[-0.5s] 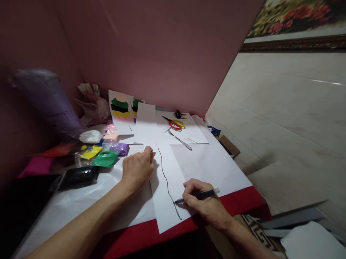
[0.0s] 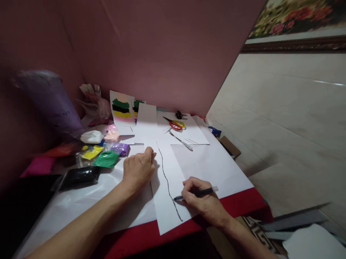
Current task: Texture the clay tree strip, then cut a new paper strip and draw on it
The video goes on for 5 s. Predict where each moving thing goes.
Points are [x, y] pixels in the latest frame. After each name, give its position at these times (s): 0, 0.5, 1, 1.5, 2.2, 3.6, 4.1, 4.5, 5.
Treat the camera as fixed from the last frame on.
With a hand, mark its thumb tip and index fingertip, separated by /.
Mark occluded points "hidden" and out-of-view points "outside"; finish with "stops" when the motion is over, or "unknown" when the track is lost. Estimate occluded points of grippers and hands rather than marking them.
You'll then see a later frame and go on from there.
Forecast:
black pen: [196, 194] [192, 190] [194, 192] [197, 194] [193, 190] [199, 183] [194, 169] [190, 159] [186, 147]
left hand: [152, 153]/[149, 156] [152, 153]/[150, 156] [152, 153]/[150, 156] [152, 153]/[149, 156] [152, 154]/[149, 156] [151, 154]/[149, 157] [151, 153]/[148, 156] [151, 154]/[150, 157] [161, 152]/[161, 148]
right hand: [183, 194]/[189, 199] [178, 189]/[184, 194] [181, 191]/[187, 197] [184, 193]/[190, 200] [180, 189]/[185, 194] [184, 178]/[188, 187] unknown

